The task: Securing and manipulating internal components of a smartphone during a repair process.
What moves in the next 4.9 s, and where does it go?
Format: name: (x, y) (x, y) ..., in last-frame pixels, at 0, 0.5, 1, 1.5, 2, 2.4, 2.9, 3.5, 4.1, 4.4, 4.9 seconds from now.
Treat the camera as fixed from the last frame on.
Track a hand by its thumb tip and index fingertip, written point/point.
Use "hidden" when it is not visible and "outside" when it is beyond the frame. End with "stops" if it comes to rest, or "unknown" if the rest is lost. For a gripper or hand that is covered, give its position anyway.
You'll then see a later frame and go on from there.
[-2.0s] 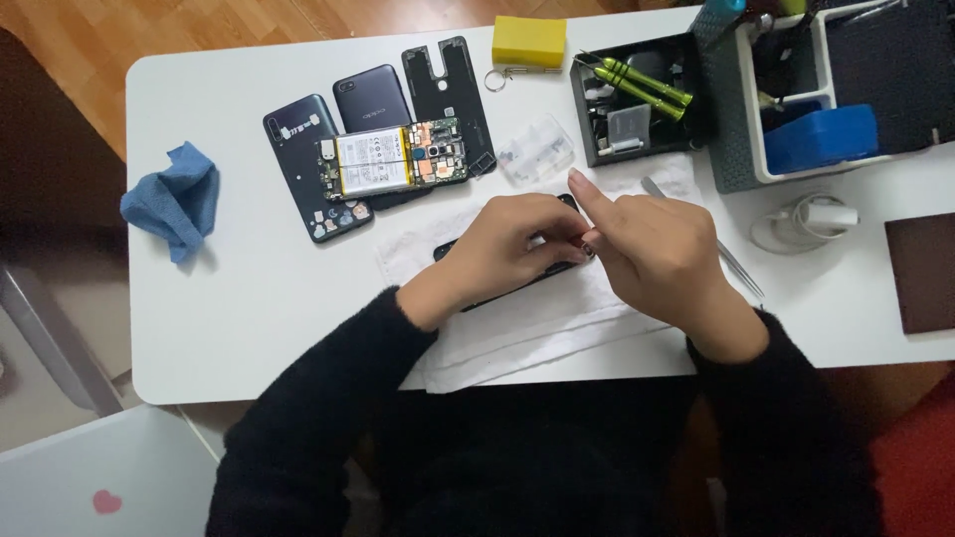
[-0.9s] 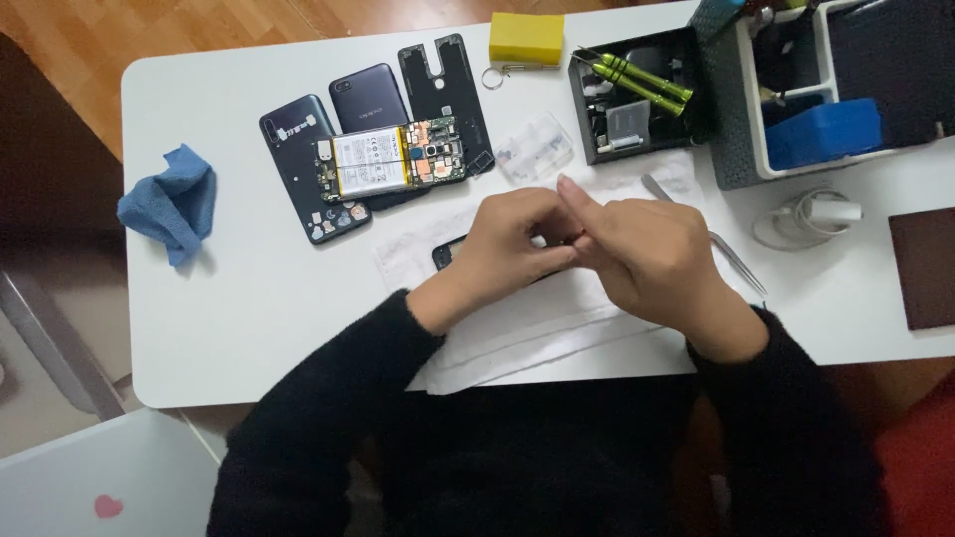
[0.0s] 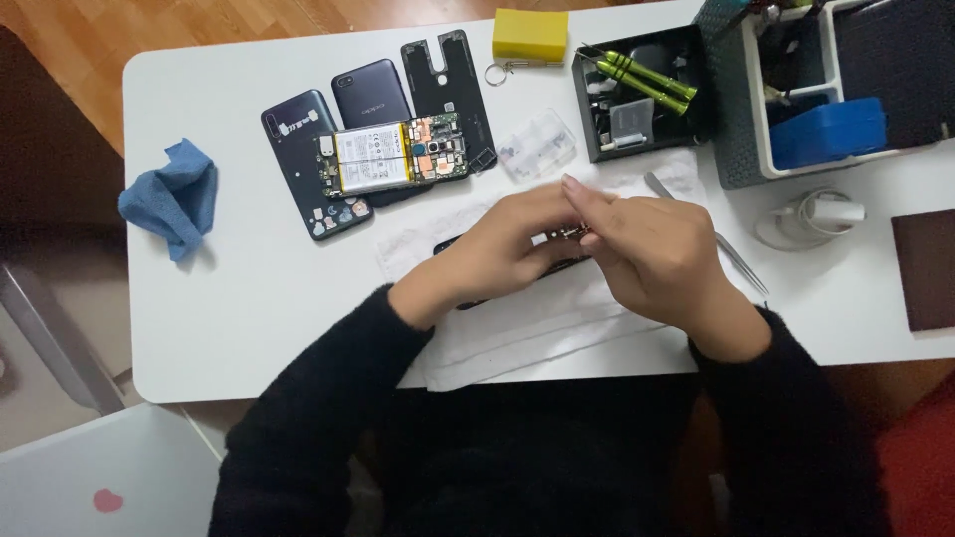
red screwdriver: (575, 233) (574, 235) (573, 237) (594, 234) (615, 230) (632, 241) (654, 254) stops
small metal cylinder with white cap: hidden hidden hidden hidden hidden hidden hidden hidden hidden (654, 172) (559, 236)
left hand: (599, 244)/(613, 228) (582, 254)/(594, 234) (593, 253)/(590, 224) (583, 247)/(598, 237) (560, 194)/(568, 189) (520, 193)/(511, 202) (464, 161)/(438, 179) (470, 172)/(459, 180) (480, 183)/(472, 184) (485, 185)/(477, 187) (487, 194)/(479, 193)
right hand: (588, 230)/(561, 179) (587, 232)/(564, 183) (583, 231)/(557, 182) (585, 236)/(559, 182) (644, 214)/(618, 173) (684, 148)/(693, 109) (634, 208)/(645, 181) (612, 164)/(606, 131) (609, 164)/(607, 138) (594, 181)/(596, 158) (577, 242)/(559, 226)

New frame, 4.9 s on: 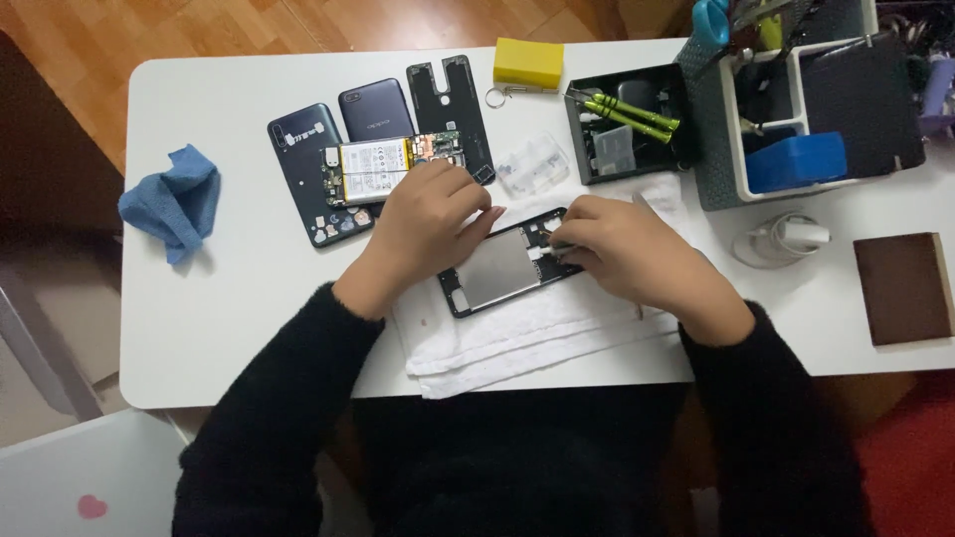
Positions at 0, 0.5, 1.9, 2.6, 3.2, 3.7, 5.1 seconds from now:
small metal cylinder with white cap: (557, 249) (563, 246) (545, 227) (595, 176) (589, 187) (557, 228) (539, 226)
left hand: (490, 208)/(482, 206) (491, 208)/(483, 208) (535, 245)/(533, 233) (529, 254)/(531, 252) (510, 268)/(520, 269) (528, 241)/(539, 229) (531, 239)/(527, 228)
right hand: (573, 255)/(556, 240) (577, 247)/(563, 235) (550, 227)/(541, 221) (604, 182)/(592, 172) (592, 191)/(583, 182) (563, 227)/(552, 217) (541, 234)/(537, 218)

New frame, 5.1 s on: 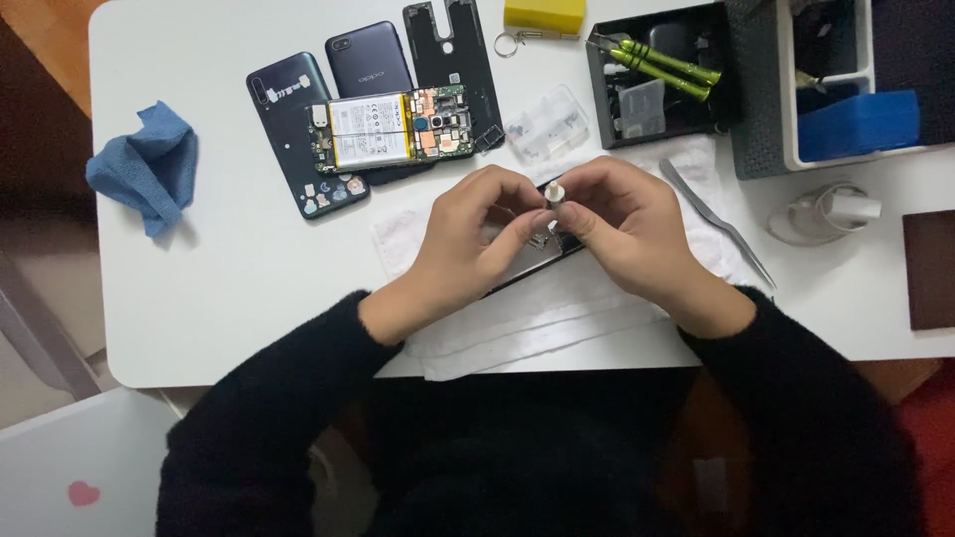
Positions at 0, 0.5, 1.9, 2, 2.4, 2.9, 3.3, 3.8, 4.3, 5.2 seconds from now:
small metal cylinder with white cap: (554, 197) (552, 193) (556, 191) (563, 186) (669, 111) (637, 130) (620, 140) (623, 150) hidden hidden
small metal bracket: (539, 239) (539, 239) (539, 239) (539, 239) (539, 239) (539, 239) (539, 239) (539, 239) (536, 243) (500, 218)
left hand: (544, 213)/(540, 201) (543, 215)/(553, 191) (526, 198)/(532, 196) (529, 199)/(535, 197) (564, 164)/(552, 168) (545, 138)/(552, 132) (561, 153)/(570, 149) (550, 185)/(565, 166) (536, 248)/(539, 239) (501, 183)/(504, 183)
right hand: (556, 206)/(551, 188) (555, 202)/(564, 178) (556, 199)/(547, 184) (560, 189)/(551, 177) (666, 121)/(658, 98) (642, 143)/(626, 123) (626, 145)/(610, 123) (635, 143)/(600, 149) (633, 143)/(647, 182) (662, 172)/(663, 161)

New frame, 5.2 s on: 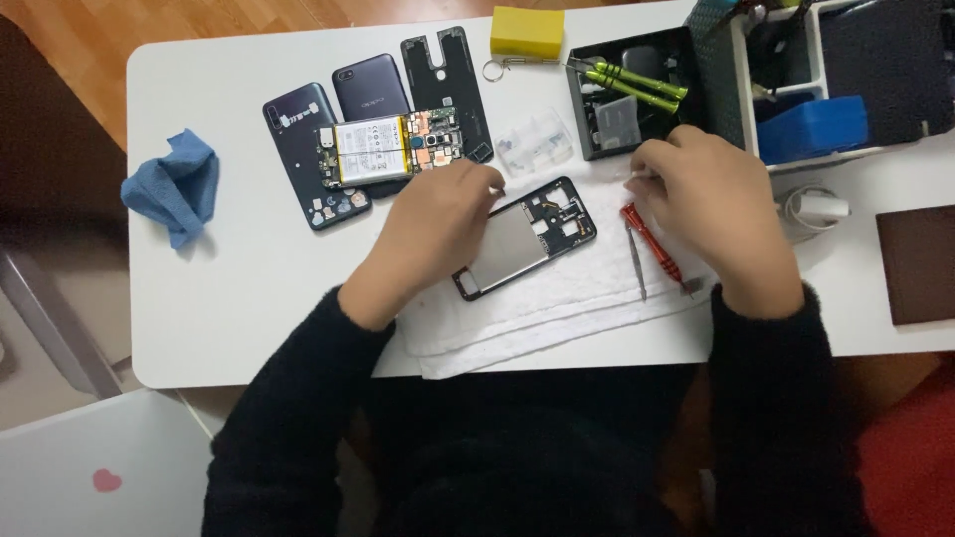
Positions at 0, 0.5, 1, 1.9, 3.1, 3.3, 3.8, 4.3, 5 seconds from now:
small metal bracket: (488, 225) (469, 213) hidden hidden hidden hidden hidden (467, 213) hidden
small black phone component: hidden hidden hidden hidden (590, 204) (589, 202) (595, 196) (486, 181) hidden
left hand: (487, 193)/(490, 193) (453, 215)/(465, 204) (491, 206)/(508, 200) (550, 247)/(565, 216) (549, 250)/(574, 214) (547, 252)/(572, 216) (543, 244)/(569, 207) (481, 180)/(488, 166) (469, 231)/(470, 221)
right hand: (638, 181)/(640, 171) (602, 188)/(600, 168) (617, 183)/(613, 169) (630, 198)/(619, 178) (603, 206)/(591, 192) (607, 201)/(590, 190) (619, 195)/(612, 189) (572, 191)/(561, 191) (586, 184)/(579, 178)

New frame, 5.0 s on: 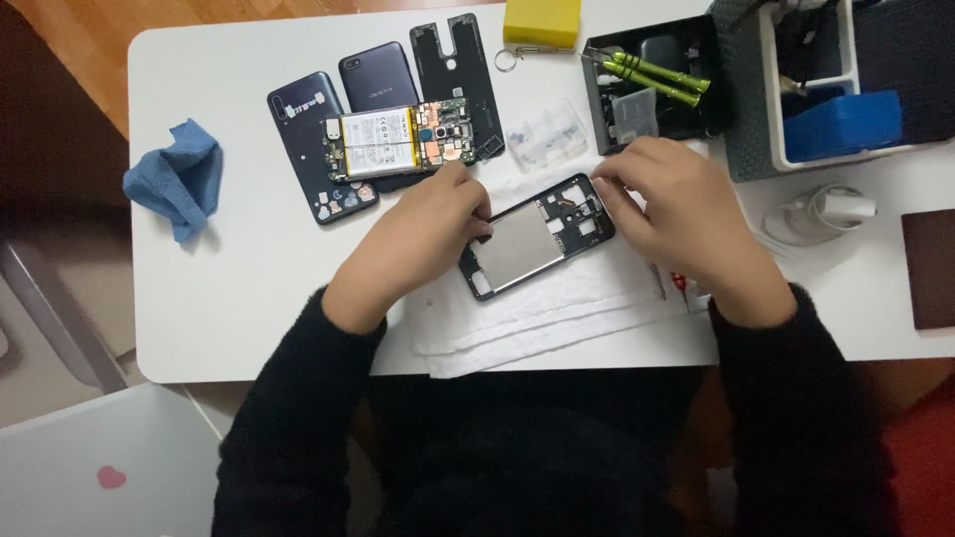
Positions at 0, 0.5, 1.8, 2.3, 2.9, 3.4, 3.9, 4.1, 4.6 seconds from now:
red screwdriver: (679, 280) (679, 280) (679, 280) (679, 280) (679, 280) (679, 280) (679, 280) (679, 280) (659, 174)
left hand: (479, 228)/(480, 218) (472, 229)/(481, 224) (528, 271)/(543, 245) (528, 270)/(544, 247) (527, 272)/(543, 244) (513, 259)/(533, 235) (529, 266)/(532, 263) (513, 260)/(511, 264) (565, 269)/(579, 212)
right hand: (603, 182)/(596, 175) (606, 211)/(590, 197) (623, 214)/(609, 204) (612, 265)/(594, 202) (607, 224)/(601, 204) (599, 222)/(595, 218) (669, 188)/(674, 202) (650, 248)/(687, 264) (648, 166)/(651, 161)

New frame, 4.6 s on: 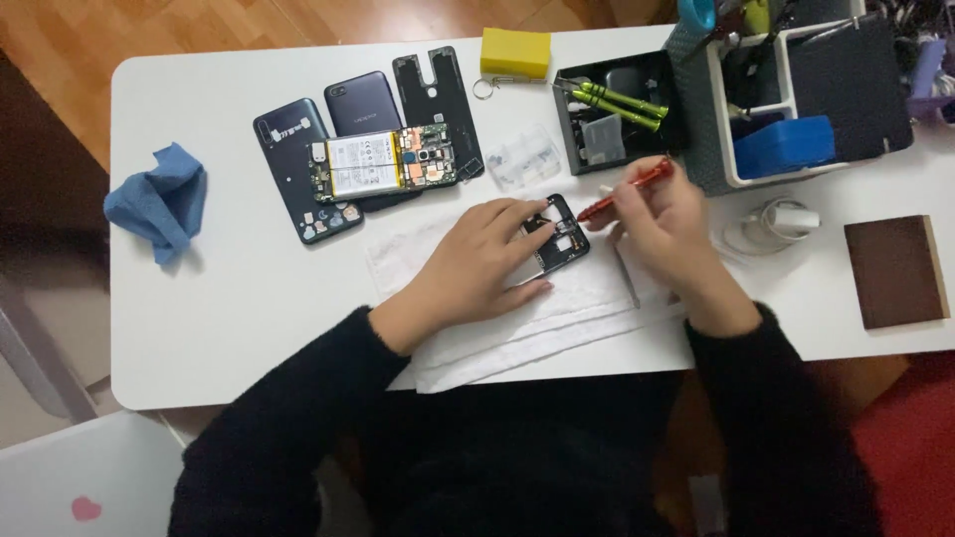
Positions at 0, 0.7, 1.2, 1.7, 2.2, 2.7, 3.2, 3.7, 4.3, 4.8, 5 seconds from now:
red screwdriver: (627, 191) (611, 191) (603, 192) hidden hidden hidden hidden (631, 211) (660, 198) stops
left hand: (545, 282)/(556, 228) (545, 282)/(556, 232) (542, 233)/(562, 172) (582, 223)/(564, 215) (575, 217)/(563, 206) (566, 223)/(591, 185) (580, 227)/(592, 213) (555, 218)/(579, 203) (563, 229)/(563, 225) stops
right hand: (617, 185)/(619, 180) (605, 194)/(613, 191) (579, 205)/(581, 205) (562, 199)/(576, 207) (547, 205)/(568, 202) (564, 190)/(563, 180) (583, 186)/(568, 153) (606, 173)/(584, 139) (631, 157)/(611, 124) stops

